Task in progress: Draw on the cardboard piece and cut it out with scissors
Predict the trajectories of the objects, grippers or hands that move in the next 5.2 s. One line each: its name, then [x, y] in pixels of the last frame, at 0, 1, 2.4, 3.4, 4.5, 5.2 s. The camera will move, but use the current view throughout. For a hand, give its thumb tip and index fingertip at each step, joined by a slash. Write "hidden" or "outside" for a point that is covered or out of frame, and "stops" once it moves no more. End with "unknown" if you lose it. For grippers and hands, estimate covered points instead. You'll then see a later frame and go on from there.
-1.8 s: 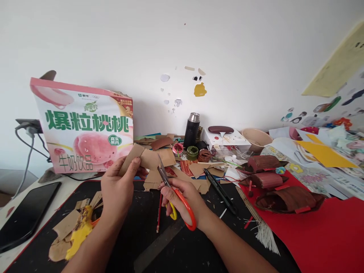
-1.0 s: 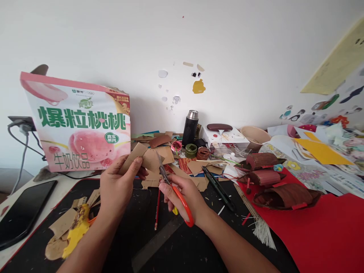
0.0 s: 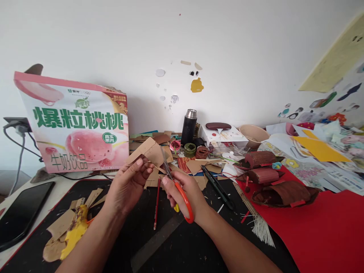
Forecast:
scissors with orange and yellow handles: [175, 186] [173, 189] [173, 189] [171, 191] hidden [167, 194]
left hand: [148, 159]/[145, 159] [159, 164]/[154, 167] [161, 165]/[154, 164] [154, 165]/[148, 168] [155, 166]/[147, 169] [155, 164]/[149, 166]
right hand: [157, 181]/[163, 187] [155, 186]/[156, 184] [162, 185]/[164, 192] [161, 187]/[162, 191] unknown

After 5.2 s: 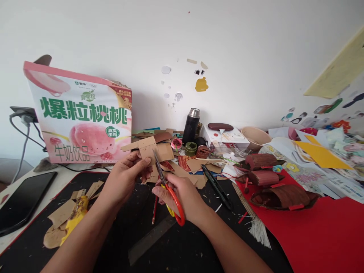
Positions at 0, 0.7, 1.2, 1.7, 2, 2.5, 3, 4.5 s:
scissors with orange and yellow handles: [167, 190] [166, 190] [163, 190] [163, 191] [163, 191] [182, 173] [185, 172] [171, 186]
notched brown cardboard piece: [146, 148] [142, 155] [139, 154] [137, 153] [131, 149] [159, 153] [161, 167] [150, 163]
left hand: [157, 159]/[150, 161] [138, 147]/[135, 147] [134, 147]/[130, 147] [133, 146]/[127, 144] [124, 144]/[117, 142] [158, 161]/[155, 161] [165, 169]/[162, 164] [158, 157]/[155, 158]
right hand: [152, 191]/[156, 189] [151, 192]/[156, 193] [146, 202]/[152, 192] unknown

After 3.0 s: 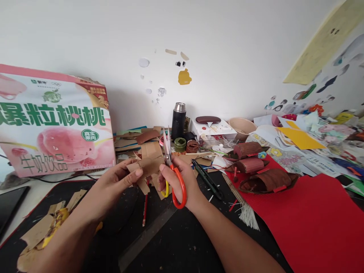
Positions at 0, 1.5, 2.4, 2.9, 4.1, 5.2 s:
scissors with orange and yellow handles: [172, 169] [158, 186] stops
notched brown cardboard piece: [146, 168] [132, 165] [135, 166] [135, 165] hidden [134, 166]
left hand: [148, 169]/[147, 164] [138, 158]/[138, 159] [141, 159]/[139, 161] [141, 160]/[139, 162] unknown
right hand: [153, 167]/[162, 169] [138, 187]/[141, 187] [139, 184]/[142, 185] [141, 183]/[150, 189] [141, 183]/[145, 187] [143, 183]/[145, 187]

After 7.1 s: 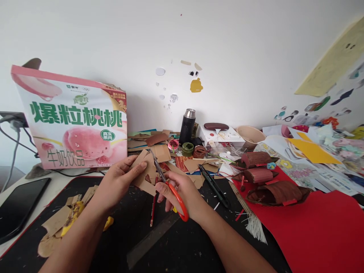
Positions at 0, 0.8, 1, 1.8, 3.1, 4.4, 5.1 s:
scissors with orange and yellow handles: [168, 186] [169, 185] [169, 185] [169, 185] [168, 187] [162, 191] [163, 190]
notched brown cardboard piece: [145, 168] [147, 168] [147, 167] [146, 167] [141, 167] [135, 166] [134, 167]
left hand: [152, 162]/[153, 162] [155, 161]/[155, 164] [156, 162]/[155, 163] [154, 161]/[154, 164] [148, 158]/[142, 161] [144, 161]/[137, 159] [143, 162]/[138, 161]
right hand: [150, 187]/[154, 184] [151, 184]/[153, 181] [151, 184]/[153, 181] [151, 184]/[154, 183] [152, 184]/[157, 189] [144, 207]/[152, 192] [147, 190]/[152, 192]

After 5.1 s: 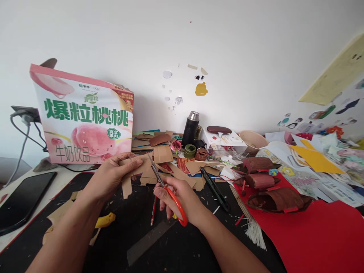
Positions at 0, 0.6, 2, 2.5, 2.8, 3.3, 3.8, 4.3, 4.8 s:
scissors with orange and yellow handles: [166, 190] [166, 189] [167, 189] [169, 188] [169, 188] [168, 189] [166, 191] [165, 192] [160, 197]
notched brown cardboard piece: [139, 165] [139, 166] [142, 166] [144, 167] [143, 167] [141, 167] [137, 168] [135, 169] [130, 169]
left hand: [147, 161]/[142, 160] [146, 160]/[142, 159] [150, 161]/[143, 162] [151, 160]/[145, 161] [150, 160]/[145, 161] [152, 163]/[144, 161] [149, 162]/[138, 161] [146, 163]/[135, 161] [141, 162]/[131, 163]
right hand: [150, 189]/[154, 192] [150, 188]/[154, 191] [149, 189]/[157, 192] [150, 187]/[157, 191] [151, 187]/[158, 192] [153, 186]/[160, 195] [151, 189]/[160, 196] [147, 195]/[155, 197] [143, 222]/[149, 200]

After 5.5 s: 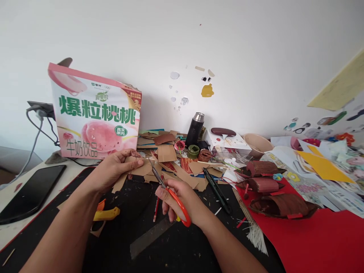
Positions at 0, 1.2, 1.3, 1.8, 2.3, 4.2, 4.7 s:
notched brown cardboard piece: [139, 168] [142, 169] [142, 169] [141, 167] [142, 159] [150, 149] [150, 150]
left hand: [149, 166]/[141, 161] [151, 162]/[143, 161] [151, 162]/[143, 161] [150, 160]/[143, 158] [141, 149]/[142, 157] [161, 156]/[156, 165] [161, 158]/[156, 165]

